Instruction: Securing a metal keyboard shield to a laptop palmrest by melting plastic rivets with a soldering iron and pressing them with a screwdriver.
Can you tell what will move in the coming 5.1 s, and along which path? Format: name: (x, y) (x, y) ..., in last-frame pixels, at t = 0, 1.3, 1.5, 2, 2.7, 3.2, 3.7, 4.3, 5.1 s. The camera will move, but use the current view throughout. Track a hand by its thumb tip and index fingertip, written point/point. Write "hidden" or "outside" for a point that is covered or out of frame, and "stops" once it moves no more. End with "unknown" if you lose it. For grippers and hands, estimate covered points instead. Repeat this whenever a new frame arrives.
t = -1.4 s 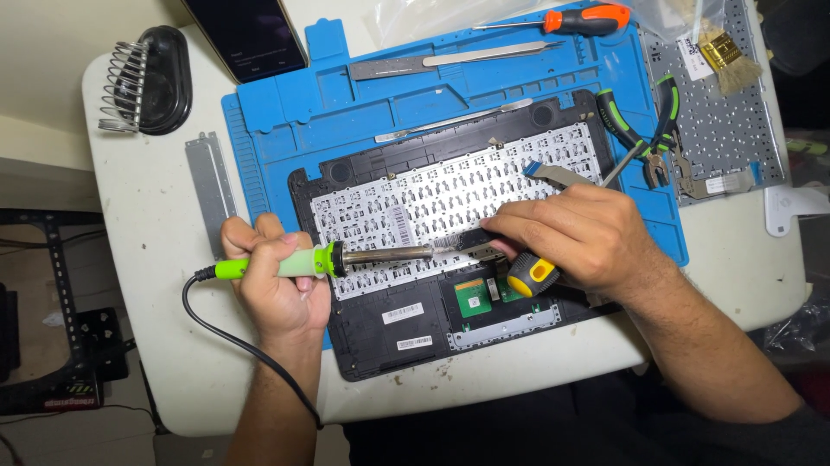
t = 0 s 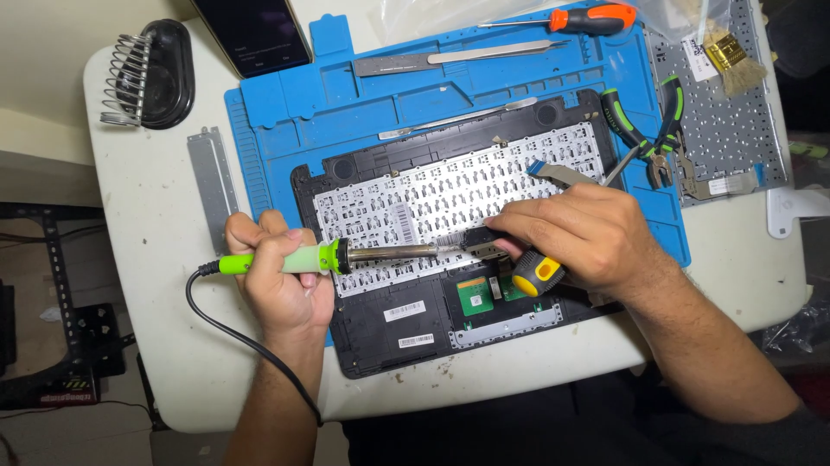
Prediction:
green soldering iron: (337, 256) (343, 259) (341, 258) (343, 256) (322, 250) (300, 227) (247, 229) (296, 265) (124, 307)
black and yellow screwdriver: (572, 233) (568, 227) (565, 227) (566, 225) (564, 225) (575, 201) (580, 194) (572, 196) (567, 188)
black plastic strip: (490, 234) (489, 226) (488, 226) (489, 226) (485, 228) (493, 201) (498, 191) (490, 196) (487, 192)
left hand: (296, 233)/(257, 255) (287, 247)/(243, 273) (288, 247)/(245, 272) (287, 243)/(247, 270) (265, 231)/(244, 252) (203, 239)/(254, 239) (196, 252)/(189, 254) (261, 280)/(237, 296) (93, 366)/(68, 370)
right hand: (495, 242)/(492, 226) (492, 238)/(491, 217) (491, 238)/(490, 216) (492, 238)/(490, 215) (493, 240)/(488, 220) (525, 226)/(501, 191) (526, 218)/(510, 182) (513, 218)/(498, 187) (522, 219)/(499, 184)

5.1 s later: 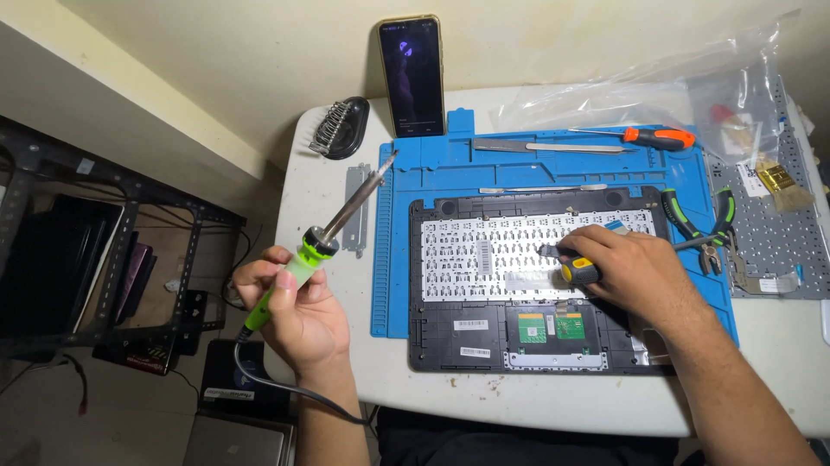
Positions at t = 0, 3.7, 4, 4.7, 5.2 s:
green soldering iron: (315, 247) hidden (331, 242) (428, 265) (422, 264)
black and yellow screwdriver: (625, 259) hidden hidden (652, 266) (620, 245)
black plastic strip: (555, 251) (577, 252) stops

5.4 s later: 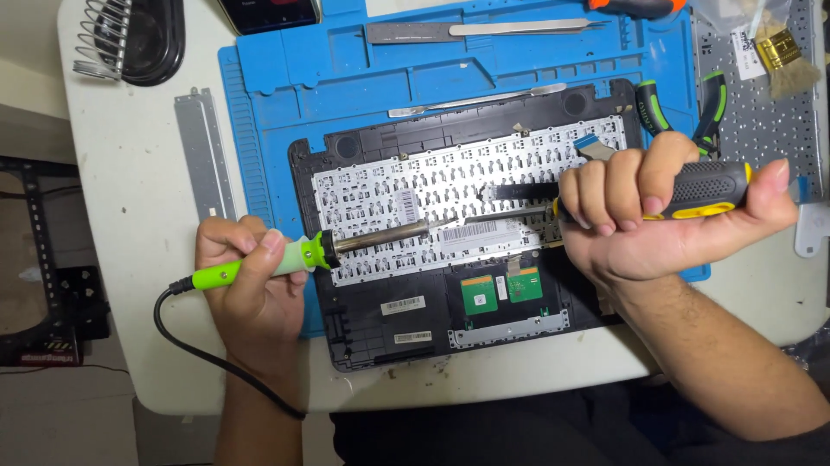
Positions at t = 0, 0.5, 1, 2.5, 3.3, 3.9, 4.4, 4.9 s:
green soldering iron: (320, 250) (330, 250) (342, 247) (354, 239) (364, 257) (356, 253) stops
black and yellow screwdriver: (590, 206) (576, 206) (569, 209) stops
left hand: (274, 240)/(252, 255) (287, 236)/(256, 261) (298, 236)/(261, 257) (307, 226)/(270, 244) (313, 250)/(286, 281) (306, 246)/(274, 271) (310, 243)/(282, 271) (302, 244)/(271, 269)
right hand: (777, 178)/(653, 209) (754, 184)/(635, 212) (743, 200)/(624, 226) (709, 225)/(617, 230) (713, 227)/(617, 232) (718, 229)/(619, 231) (708, 230)/(622, 229) (707, 229)/(621, 230)

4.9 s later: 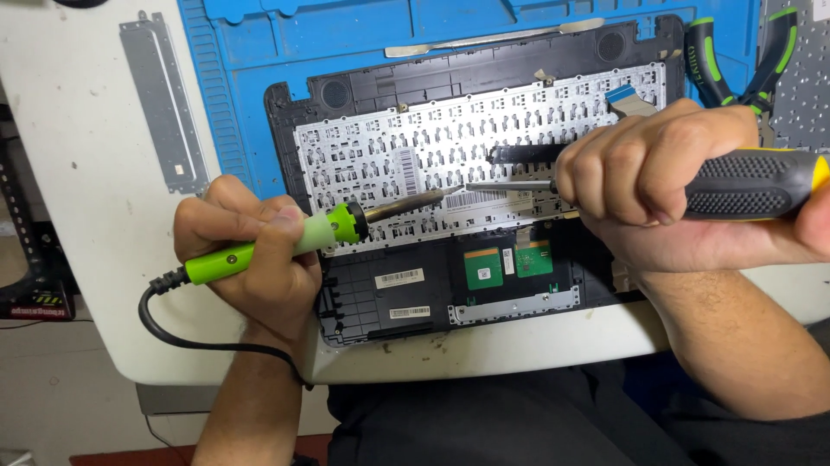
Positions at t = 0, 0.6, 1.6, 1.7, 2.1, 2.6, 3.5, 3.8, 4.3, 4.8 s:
green soldering iron: (346, 223) (352, 223) (350, 223) (350, 222) (348, 219) (349, 218) (287, 229) (272, 234) stops
left hand: (284, 214)/(248, 243) (291, 213)/(257, 243) (290, 216)/(255, 242) (291, 214)/(258, 239) (287, 211)/(251, 237) (284, 210)/(252, 236) (233, 213)/(196, 243) (223, 220)/(189, 244) stops
right hand: outside/(672, 210) outside/(660, 227) outside/(658, 233) outside/(659, 232) outside/(659, 225) (811, 257)/(665, 217) outside/(665, 228) outside/(666, 233) outside/(666, 229) outside/(668, 227)

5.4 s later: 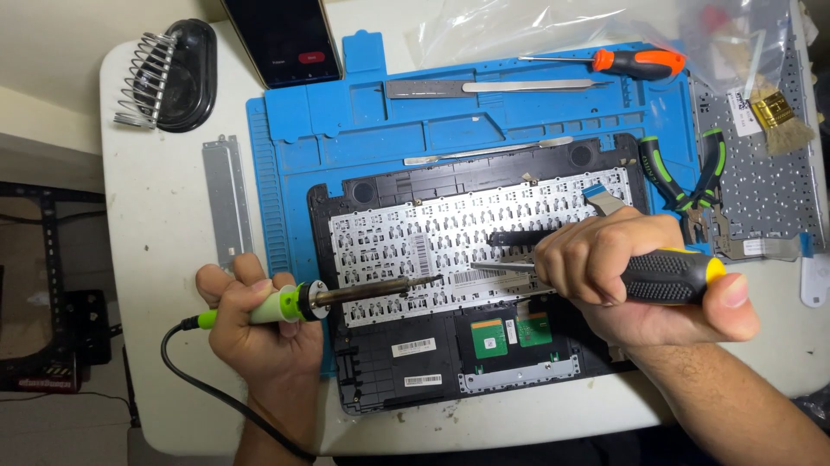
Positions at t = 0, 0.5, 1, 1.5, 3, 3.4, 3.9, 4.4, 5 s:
green soldering iron: (306, 302) (305, 301) (302, 296) (310, 294) (390, 305) stops
black and yellow screwdriver: (569, 271) (569, 274) (574, 284) (637, 316) (612, 326) (613, 328) (615, 321) stops
left hand: (267, 289)/(238, 315) (266, 289)/(238, 315) (263, 289)/(232, 317) (268, 289)/(241, 315) (348, 285)/(319, 301) (349, 286)/(320, 301) (347, 285)/(317, 303) (340, 293)/(311, 304) (335, 287)/(310, 311)
right hand: (732, 290)/(620, 298) (733, 293)/(619, 300) (748, 303)/(627, 305) outside/(703, 336) (791, 377)/(671, 355) (791, 381)/(671, 355) (786, 376)/(670, 348) (781, 375)/(673, 346) (769, 365)/(671, 340)

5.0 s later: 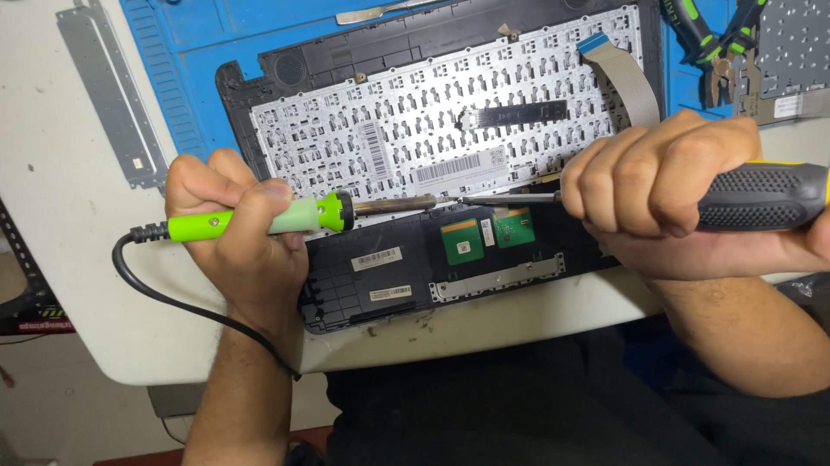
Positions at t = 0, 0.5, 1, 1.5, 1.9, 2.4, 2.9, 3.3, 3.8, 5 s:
green soldering iron: (336, 212) (334, 214) (334, 213) (337, 214) (336, 213) (338, 215) (316, 216) (276, 216) stops
left hand: (269, 197)/(237, 227) (273, 192)/(231, 215) (272, 193)/(228, 213) (275, 195)/(231, 215) (273, 194)/(230, 215) (273, 195)/(233, 217) (251, 196)/(206, 219) (222, 197)/(188, 225) (224, 198)/(190, 224) (221, 198)/(181, 225)

